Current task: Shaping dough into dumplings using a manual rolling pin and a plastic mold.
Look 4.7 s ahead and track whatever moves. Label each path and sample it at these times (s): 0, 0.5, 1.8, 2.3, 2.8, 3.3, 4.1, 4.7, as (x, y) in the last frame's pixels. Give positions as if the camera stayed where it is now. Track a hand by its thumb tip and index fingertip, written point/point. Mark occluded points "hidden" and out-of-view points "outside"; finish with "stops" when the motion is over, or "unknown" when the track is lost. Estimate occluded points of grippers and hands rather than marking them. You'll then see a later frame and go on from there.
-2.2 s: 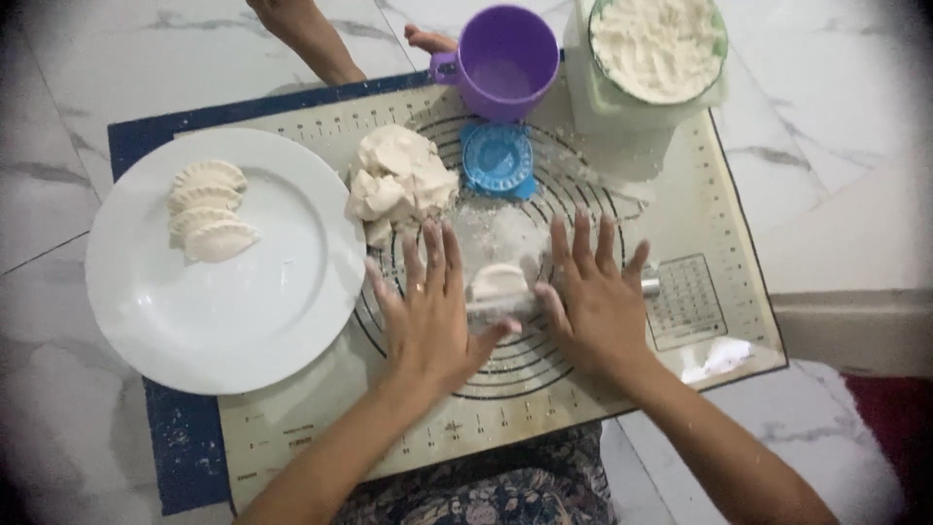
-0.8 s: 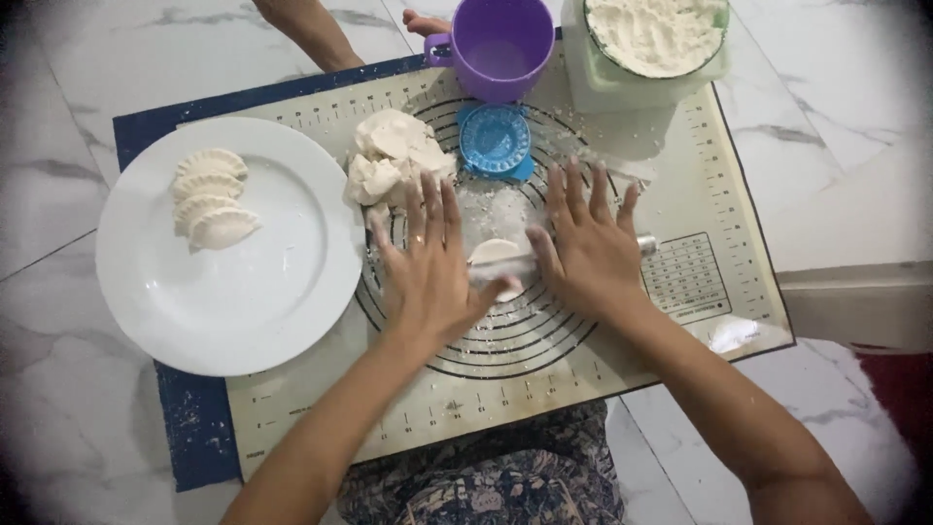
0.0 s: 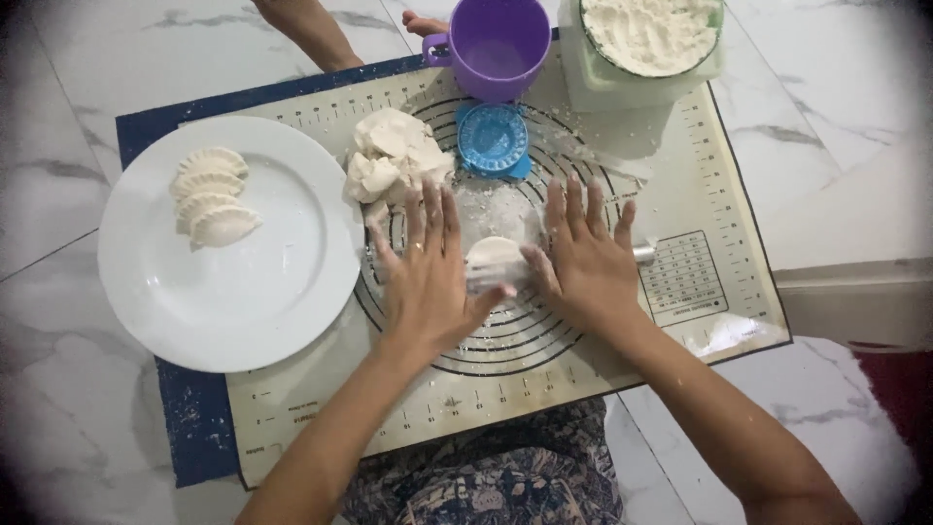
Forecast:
metal rolling pin: (518, 271) (510, 249) (509, 257) (515, 279) (508, 267) stops
left hand: (513, 287)/(448, 190) (512, 247)/(453, 155) (504, 240)/(441, 161) (504, 300)/(438, 209) (500, 273)/(423, 191) (503, 244)/(431, 164) (503, 260)/(440, 176) (509, 249)/(449, 159)
right hand: (524, 245)/(551, 183) (512, 199)/(543, 129) (512, 209)/(543, 139) (523, 267)/(552, 197) (515, 242)/(545, 175) (510, 212)/(542, 142) (510, 224)/(540, 154) (511, 209)/(542, 140)

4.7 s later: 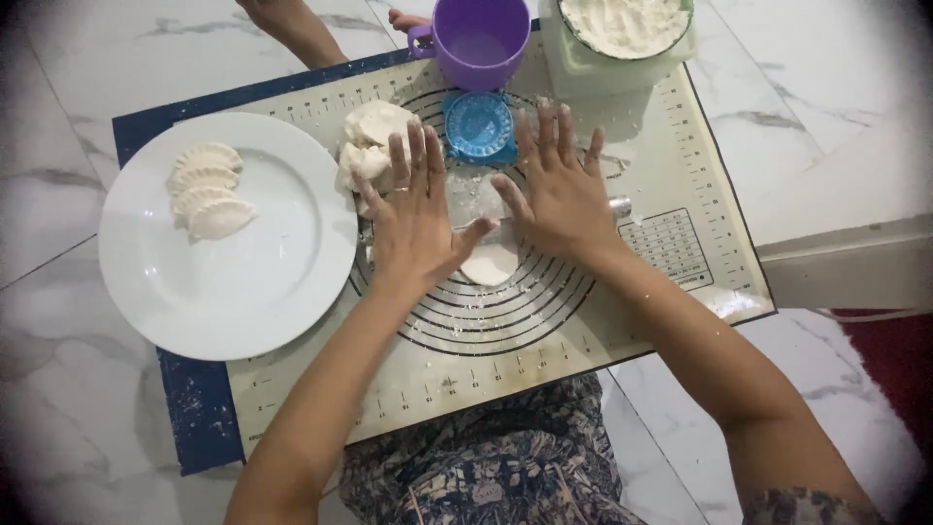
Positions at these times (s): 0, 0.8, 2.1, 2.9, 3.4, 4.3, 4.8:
metal rolling pin: (497, 230) (502, 230) (562, 209) (584, 190) stops
flat dough disc: (488, 255) (488, 255) (488, 255) (488, 255) (488, 255) (487, 247) (460, 202)
translucent plastic knife: (583, 143) (583, 143) (583, 143) (566, 122) (568, 121) (530, 232) (543, 189)
left hand: (494, 217)/(433, 134) (502, 225)/(436, 145) (490, 212)/(471, 183) (501, 216)/(444, 153) (494, 212)/(437, 151) (489, 236)/(481, 203) (458, 205)/(452, 200)
right hand: (495, 178)/(523, 112) (501, 189)/(527, 123) (581, 225)/(592, 196) (596, 130)/(594, 123) (628, 136)/(621, 133) (553, 230)/(552, 236) (581, 180)/(577, 186)

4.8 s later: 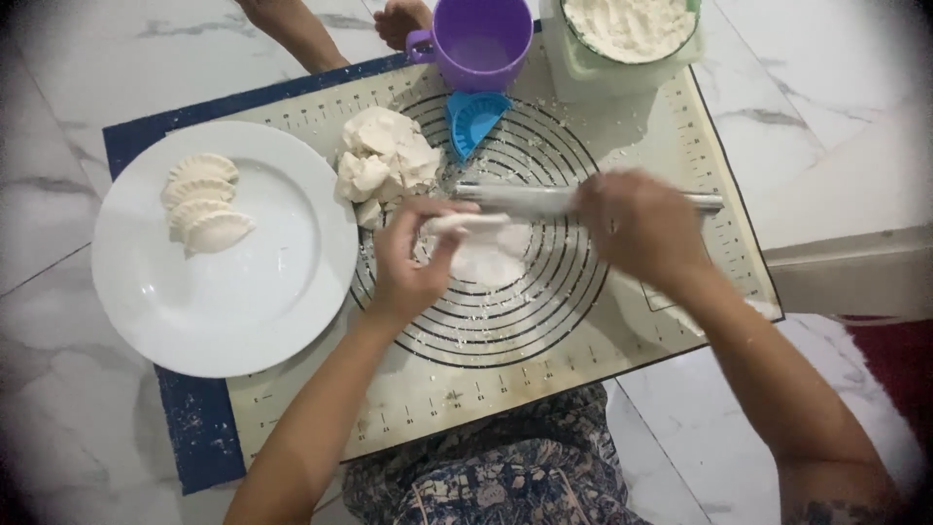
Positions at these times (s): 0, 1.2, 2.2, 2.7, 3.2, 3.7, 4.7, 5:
flat dough disc: (469, 223) (351, 192) (459, 244) (465, 257) (458, 258) (457, 255) (457, 219) (455, 213)
blue plastic dumpling mold: (475, 122) (457, 224) (461, 277) (461, 277) (461, 277) (458, 263) (450, 210) (447, 195)
translucent plastic knife: (551, 206) (611, 173) stops
left hand: (467, 225)/(460, 220) (312, 187)/(311, 186) (452, 227)/(437, 214) (441, 255)/(427, 237) (436, 264)/(423, 242) (470, 300)/(423, 234) (425, 216)/(430, 197) (426, 215)/(428, 195)
right hand: (590, 197)/(586, 203) (487, 216)/(462, 221) (477, 253)/(476, 236) (487, 248)/(489, 231) (479, 251)/(478, 229) (483, 254)/(501, 224) (465, 187)/(458, 173) (470, 183)/(461, 170)

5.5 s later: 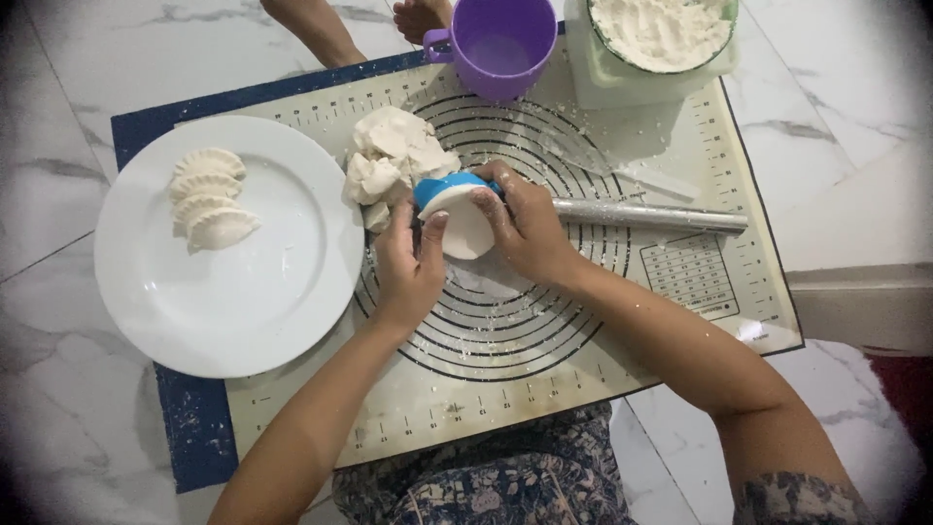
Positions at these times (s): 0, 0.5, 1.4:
flat dough disc: (462, 222) (437, 207) (449, 209)
blue plastic dumpling mold: (456, 201) (435, 206) (433, 213)
left hand: (436, 215)/(439, 198) (400, 198)/(419, 188) (447, 242)/(434, 206)
right hand: (477, 192)/(465, 182) (472, 228)/(435, 209) (459, 264)/(484, 169)

